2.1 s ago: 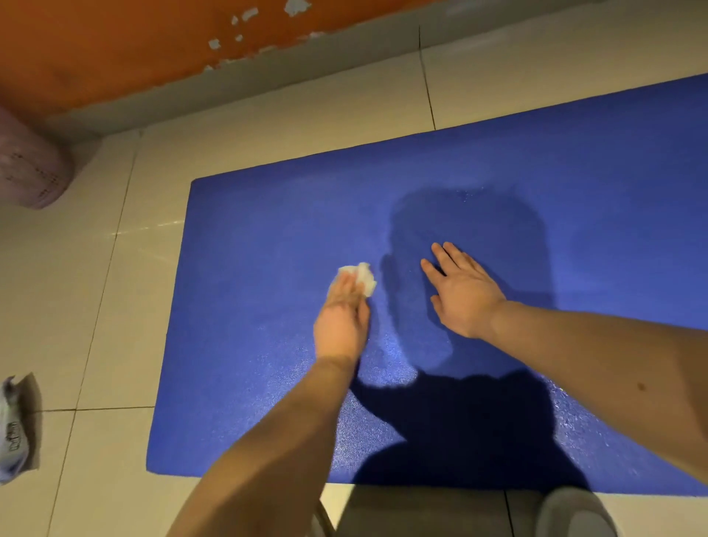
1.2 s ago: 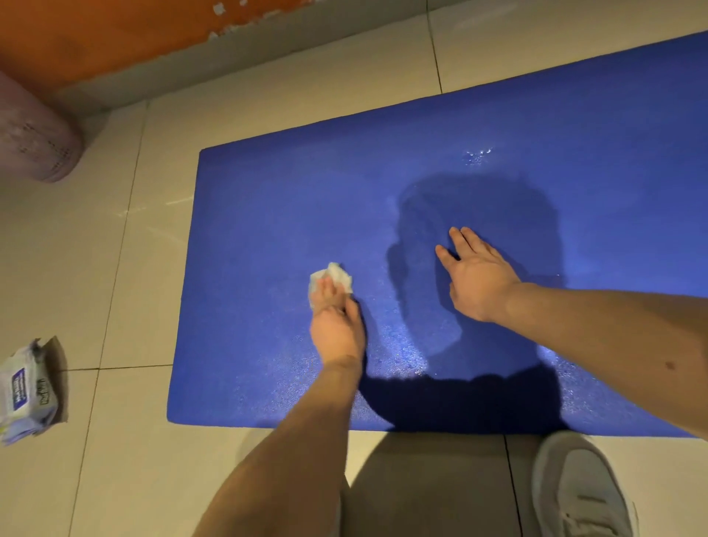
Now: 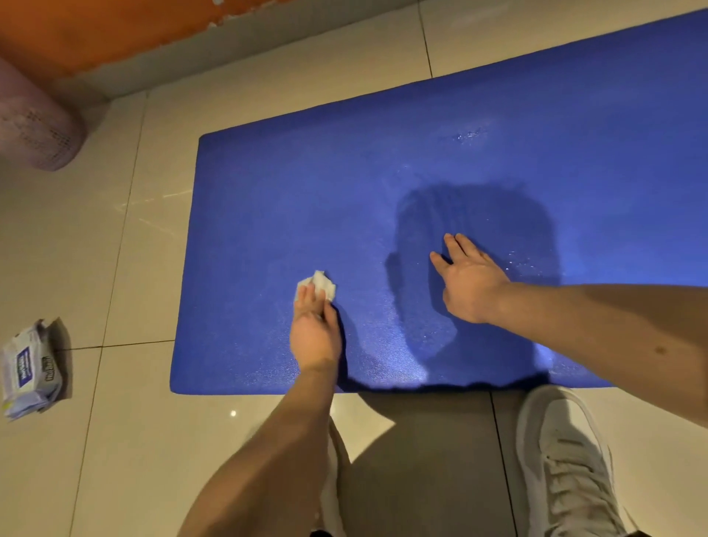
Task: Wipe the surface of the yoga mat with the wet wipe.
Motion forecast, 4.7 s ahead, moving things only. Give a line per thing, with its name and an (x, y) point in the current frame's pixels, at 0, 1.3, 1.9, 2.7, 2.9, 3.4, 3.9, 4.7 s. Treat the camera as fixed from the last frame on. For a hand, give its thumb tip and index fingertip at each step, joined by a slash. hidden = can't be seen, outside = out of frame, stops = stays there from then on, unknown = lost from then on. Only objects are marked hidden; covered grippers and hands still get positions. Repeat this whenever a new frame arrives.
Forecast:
white wet wipe: (316, 288) (340, 343) (368, 368) (375, 347) (355, 342) (378, 323) (372, 319) (393, 305)
left hand: (325, 302)/(313, 283) (347, 364)/(342, 340) (373, 390)/(370, 362) (379, 368)/(377, 344) (366, 360)/(353, 339) (383, 343)/(381, 326) (383, 332)/(375, 312) (392, 317)/(391, 298)
right hand: (451, 288)/(437, 246) (477, 366)/(451, 323) (472, 370)/(454, 325) (488, 354)/(463, 317) (496, 348)/(470, 313) (513, 333)/(495, 289) (491, 322)/(475, 279) (500, 318)/(476, 274)

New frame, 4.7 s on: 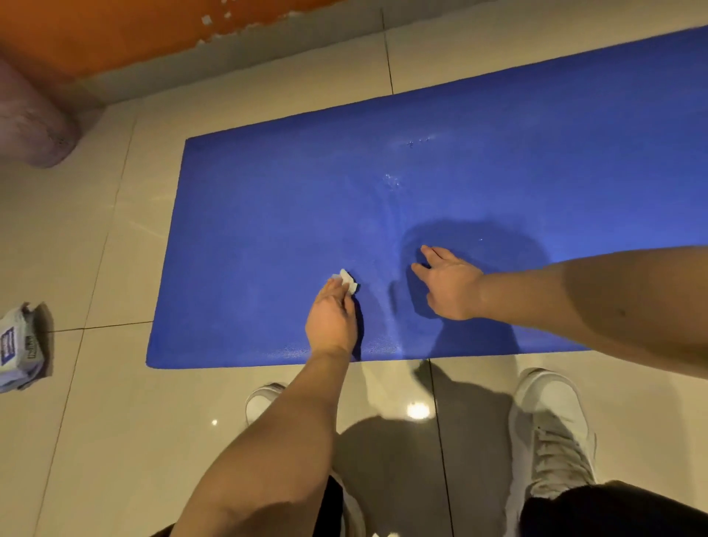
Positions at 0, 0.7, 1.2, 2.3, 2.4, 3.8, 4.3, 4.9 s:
white wet wipe: (345, 283) (402, 341) (403, 340) (371, 292) (366, 294) (369, 267) (349, 259) (372, 246)
left hand: (344, 293)/(345, 278) (391, 314)/(400, 324) (380, 322)/(387, 313) (374, 298)/(364, 280) (375, 298)/(364, 282) (365, 267)/(360, 257) (344, 259)/(346, 259) (376, 257)/(377, 250)
right hand: (433, 294)/(417, 258) (414, 313)/(413, 272) (400, 319)/(398, 315) (437, 292)/(424, 259) (435, 293)/(422, 259) (426, 292)/(410, 260) stops

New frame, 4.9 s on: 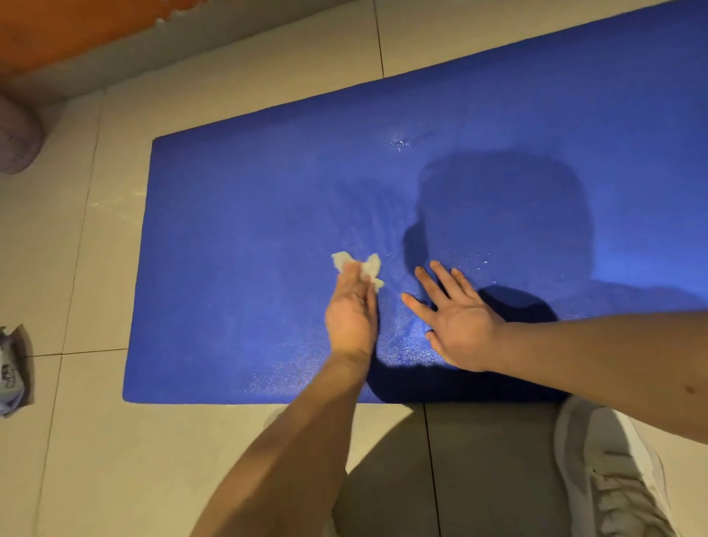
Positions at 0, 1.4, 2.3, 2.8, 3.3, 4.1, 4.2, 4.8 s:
white wet wipe: (358, 270) (360, 232) (294, 200) (313, 193) (340, 186) (302, 153) (293, 145) (298, 133)
left hand: (363, 284)/(365, 274) (368, 253)/(366, 241) (302, 210)/(297, 208) (319, 204)/(316, 199) (346, 202)/(347, 195) (307, 157)/(300, 152) (297, 151)/(288, 150) (301, 139)/(292, 135)
right hand: (424, 326)/(404, 287) (422, 249)/(429, 203) (416, 214)/(422, 174) (403, 196)/(409, 160) (396, 175)/(404, 142) (396, 174)/(405, 145) stops

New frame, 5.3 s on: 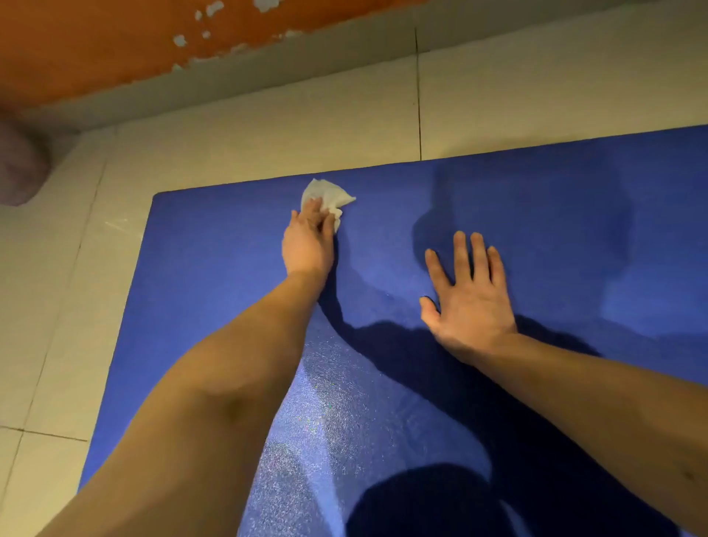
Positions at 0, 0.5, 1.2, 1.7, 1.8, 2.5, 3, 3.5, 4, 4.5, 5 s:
white wet wipe: (325, 203) (341, 175) (360, 186) (309, 211) (327, 209) (362, 243) (315, 278) (294, 318) (396, 330) (390, 352) (311, 368)
left hand: (326, 215)/(317, 201) (352, 181)/(347, 185) (368, 204)/(366, 204) (310, 225)/(304, 227) (339, 228)/(335, 233) (377, 270)/(377, 271) (332, 299)/(334, 306) (303, 339)/(298, 324) (396, 360)/(394, 339) (402, 388)/(399, 368) (327, 393)/(325, 384)
right hand: (426, 295)/(437, 251) (423, 295)/(437, 250) (422, 295)/(435, 249) (421, 291)/(431, 243) (420, 291)/(431, 242) (441, 296)/(451, 246) (461, 326)/(468, 277) (468, 360)/(475, 308) (459, 388)/(468, 333) (479, 406)/(489, 347) (492, 425)/(499, 365)

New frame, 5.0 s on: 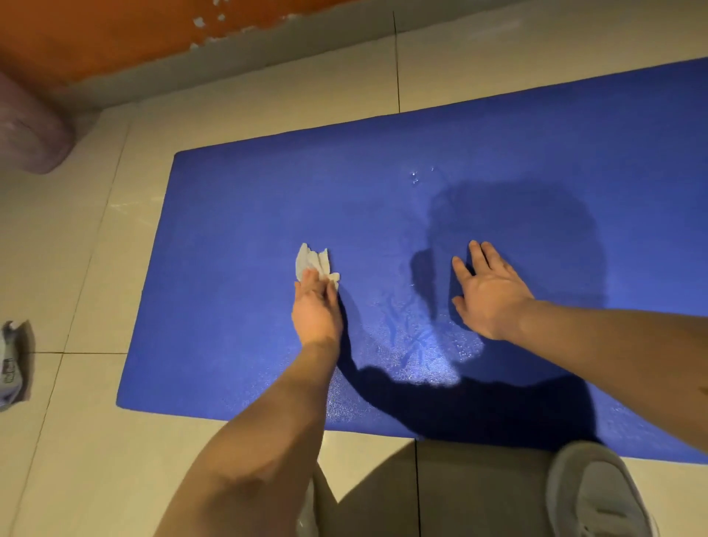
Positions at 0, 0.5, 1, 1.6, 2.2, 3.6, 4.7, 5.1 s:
white wet wipe: (315, 267) (313, 282) (364, 313) (360, 348) (381, 374) (424, 437) (434, 426) (436, 399)
left hand: (329, 284)/(326, 283) (317, 297)/(312, 289) (362, 334)/(361, 321) (361, 371)/(361, 359) (390, 405)/(393, 390) (391, 422)/(405, 437) (422, 432)/(406, 412) (415, 408)/(416, 401)
right hand: (455, 292)/(460, 252) (458, 305)/(459, 264) (454, 315)/(456, 275) (456, 346)/(447, 298) (455, 360)/(445, 311) (430, 418)/(434, 422) (428, 414)/(427, 404) (454, 398)/(449, 390)

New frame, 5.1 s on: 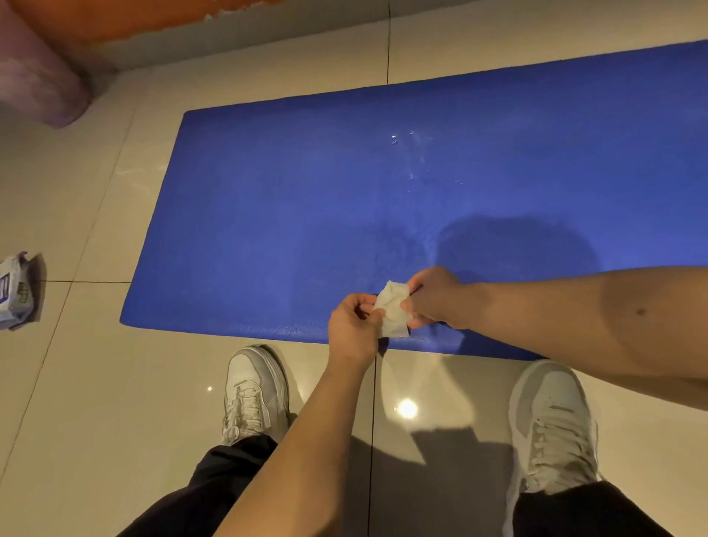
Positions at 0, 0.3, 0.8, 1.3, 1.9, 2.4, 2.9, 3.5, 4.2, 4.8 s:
white wet wipe: (393, 308) (377, 304) (381, 293) (385, 299) (339, 302) (408, 298) (419, 307) (348, 285) (422, 280) (370, 269)
left hand: (375, 314)/(376, 309) (364, 305)/(361, 302) (379, 317)/(377, 304) (385, 313)/(390, 308) (333, 313)/(332, 309) (400, 314)/(402, 314) (418, 326)/(424, 321) (350, 295)/(350, 297) (413, 296)/(416, 282) (370, 281)/(370, 278)
right hand: (407, 308)/(405, 303) (420, 299)/(415, 293) (466, 278)/(466, 282) (478, 311)/(475, 271) (490, 322)/(476, 282) (493, 323)/(479, 282) (496, 325)/(481, 282) (501, 324)/(483, 282) (505, 329)/(506, 328) (507, 323)/(484, 281)

